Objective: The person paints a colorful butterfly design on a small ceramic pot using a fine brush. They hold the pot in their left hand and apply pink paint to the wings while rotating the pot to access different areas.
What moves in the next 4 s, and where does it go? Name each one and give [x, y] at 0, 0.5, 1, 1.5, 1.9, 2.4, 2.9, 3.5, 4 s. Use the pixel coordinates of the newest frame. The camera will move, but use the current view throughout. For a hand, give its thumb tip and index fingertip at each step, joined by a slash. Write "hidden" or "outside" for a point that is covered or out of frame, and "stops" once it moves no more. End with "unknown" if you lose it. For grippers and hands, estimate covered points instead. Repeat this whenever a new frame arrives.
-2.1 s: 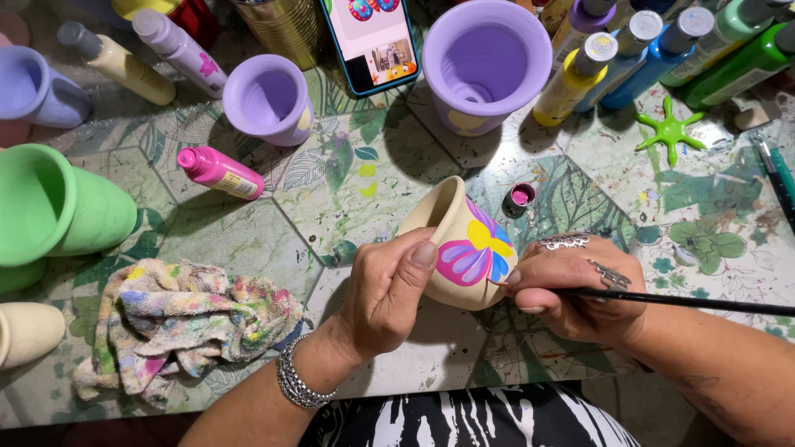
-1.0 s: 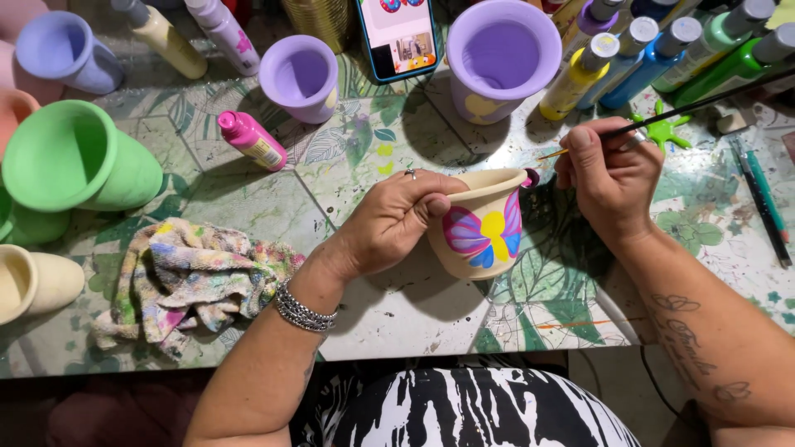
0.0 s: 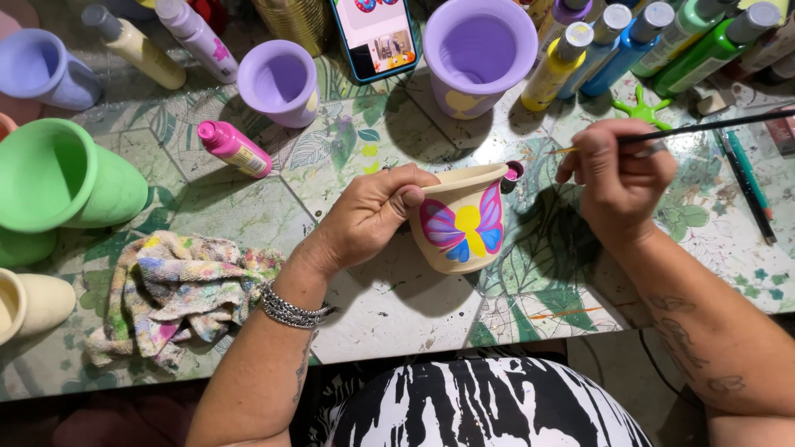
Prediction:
fine black-handled paintbrush: [681, 129] [647, 231] [632, 250] [633, 242] [630, 263] [617, 292] [612, 295] [614, 284] [620, 267]
left hand: [421, 190]/[445, 193] [436, 202]/[451, 199] [438, 201]/[459, 189] [439, 203]/[462, 193] [437, 201]/[460, 191] [439, 201]/[460, 192] [439, 200]/[460, 192] [439, 201]/[461, 190] [440, 209]/[458, 198]
right hand: [584, 125]/[578, 140] [552, 238]/[535, 238] [519, 246]/[515, 241] [529, 235]/[522, 232] [527, 243]/[519, 235] [500, 266]/[504, 256] [499, 271]/[499, 266] [512, 257]/[513, 249] [534, 245]/[531, 248]

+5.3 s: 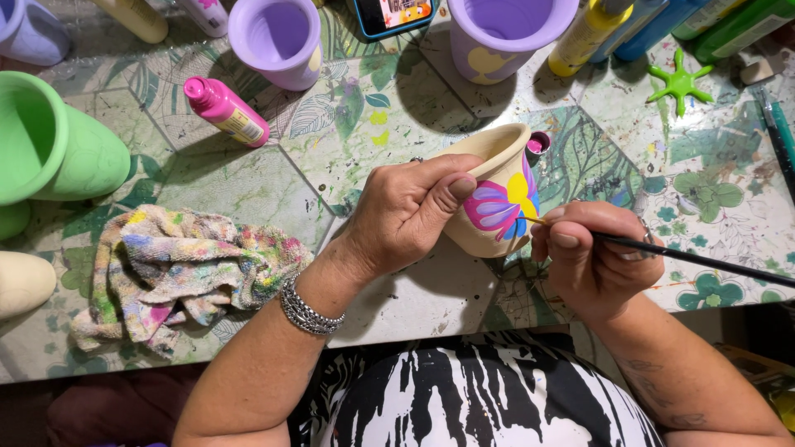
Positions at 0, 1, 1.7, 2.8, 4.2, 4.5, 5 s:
fine black-handled paintbrush: [665, 252] [664, 242] [661, 255] [704, 256] [654, 283] [649, 287] [646, 285]
left hand: [468, 186]/[486, 169] [469, 187]/[484, 171] [469, 186]/[486, 173] [453, 172]/[472, 156] [468, 156]/[488, 135] stops
right hand: [562, 227]/[558, 231] [573, 224]/[561, 220] [570, 229]/[564, 223] [664, 256]/[636, 241] [533, 254]/[525, 234] stops

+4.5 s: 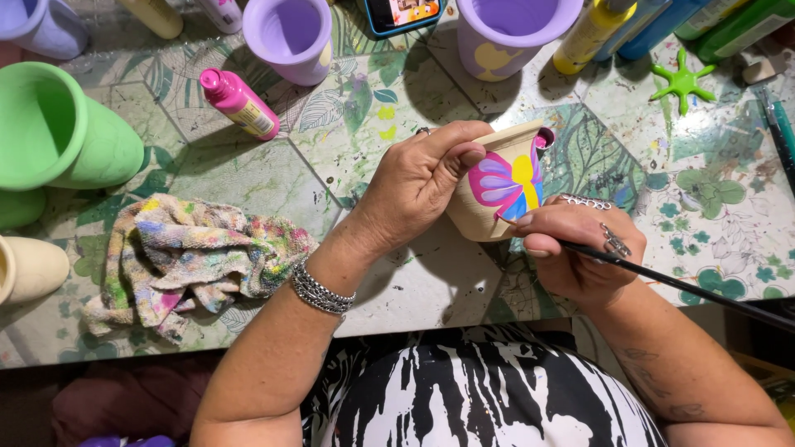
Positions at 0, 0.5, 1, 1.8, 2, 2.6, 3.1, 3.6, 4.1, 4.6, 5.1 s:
cream pot with painted butterfly: [498, 183] [498, 183] [498, 183] [497, 182] [498, 183] [494, 190] [491, 189] [485, 200] stops
fine black-handled paintbrush: [651, 273] [647, 270] [645, 266] [643, 265] [643, 266] [754, 175] [756, 159] [768, 168] [765, 171] [762, 169] [756, 171]
left hand: [477, 146]/[496, 128] [477, 146]/[497, 126] [477, 147]/[497, 127] [476, 147]/[497, 125] [473, 155]/[489, 132] [459, 153]/[483, 143] [452, 148]/[477, 143] [437, 150]/[466, 165] [438, 154]/[469, 167] [443, 153]/[474, 164] [446, 151]/[471, 161]
right hand: [536, 242]/[526, 228] [534, 237]/[527, 223] [529, 238]/[522, 227] [533, 233]/[528, 221] [532, 239]/[532, 225] [740, 168]/[696, 165] [709, 147]/[675, 150] [699, 159]/[667, 162] [691, 161]/[665, 166] [685, 160]/[662, 167] [673, 163]/[653, 165]

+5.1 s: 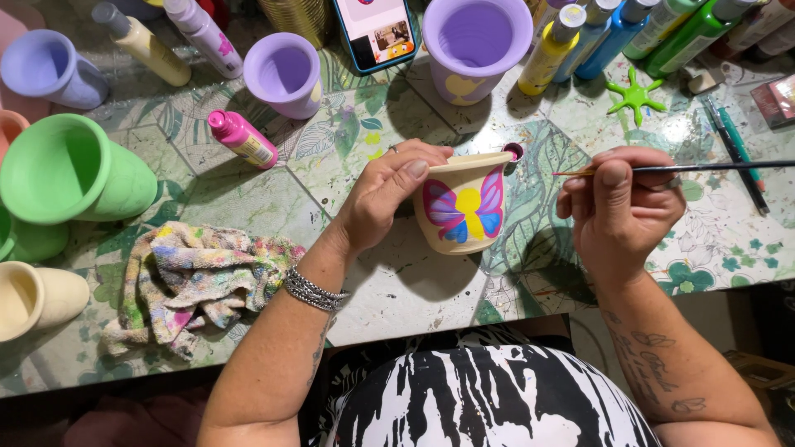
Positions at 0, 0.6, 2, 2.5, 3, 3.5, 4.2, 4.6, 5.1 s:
fine black-handled paintbrush: [683, 168] [639, 225] [623, 112] [608, 114] [665, 122] [621, 167] [609, 202] [603, 202] [601, 202]
left hand: [422, 167]/[446, 175] [440, 164]/[465, 171] [432, 163]/[459, 173] [431, 159]/[456, 171] [431, 156]/[411, 194] [421, 151]/[418, 195] stops
right hand: [614, 165]/[603, 168] [517, 226]/[518, 222] [528, 137]/[530, 142] [514, 138]/[520, 141] [578, 140]/[567, 145] [514, 206]/[505, 210] [503, 224]/[497, 215] [503, 228]/[495, 222] [503, 227]/[493, 222]

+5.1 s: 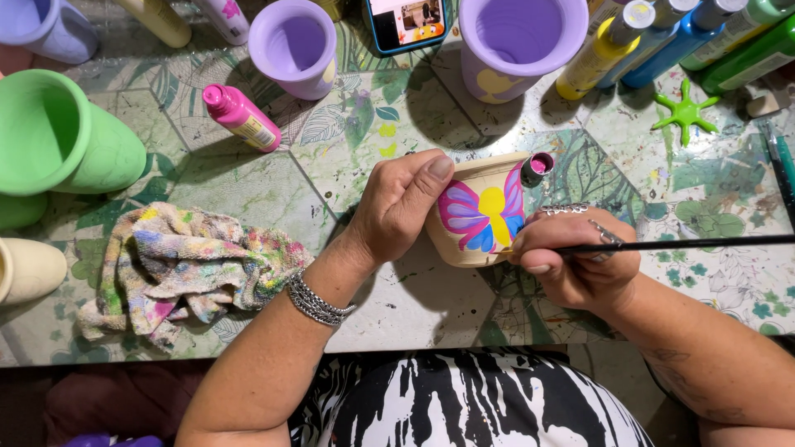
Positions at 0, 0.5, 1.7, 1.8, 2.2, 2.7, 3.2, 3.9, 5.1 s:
fine black-handled paintbrush: [648, 245] [650, 237] [645, 236] [643, 244] [642, 244] [644, 240] [644, 240] [689, 150] [686, 189]
left hand: [442, 156]/[436, 202] [443, 154]/[436, 203] [444, 155]/[436, 205] [443, 154]/[438, 202] [444, 155]/[438, 201] [444, 154]/[436, 202] [444, 156]/[438, 202] [446, 161]/[418, 198] [448, 163]/[436, 205]
right hand: [528, 256]/[516, 246] [530, 246]/[525, 233] [541, 244]/[528, 235] [531, 253]/[521, 243] [527, 254]/[518, 245] [540, 242]/[530, 230] [538, 241]/[528, 226] [603, 146]/[589, 162] [573, 209]/[553, 209]

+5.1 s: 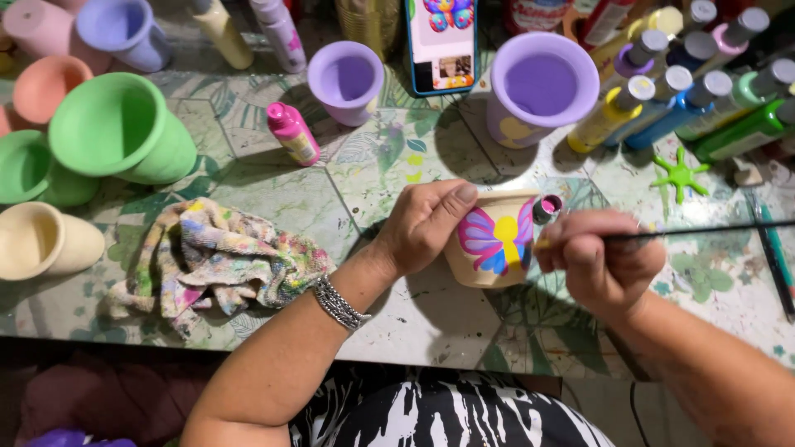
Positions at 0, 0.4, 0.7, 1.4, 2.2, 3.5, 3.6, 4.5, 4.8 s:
fine black-handled paintbrush: [677, 232] [660, 261] [658, 265] [655, 264] [652, 260] [646, 274] [646, 275] [640, 285] [639, 280]
right hand: [579, 241]/[561, 242] [549, 276]/[533, 267] [546, 273]/[533, 267] [552, 266]/[536, 260] [549, 271]/[538, 262] [548, 274]/[540, 265] [547, 281]/[538, 272] [539, 285]/[539, 275] [550, 279]/[540, 270]

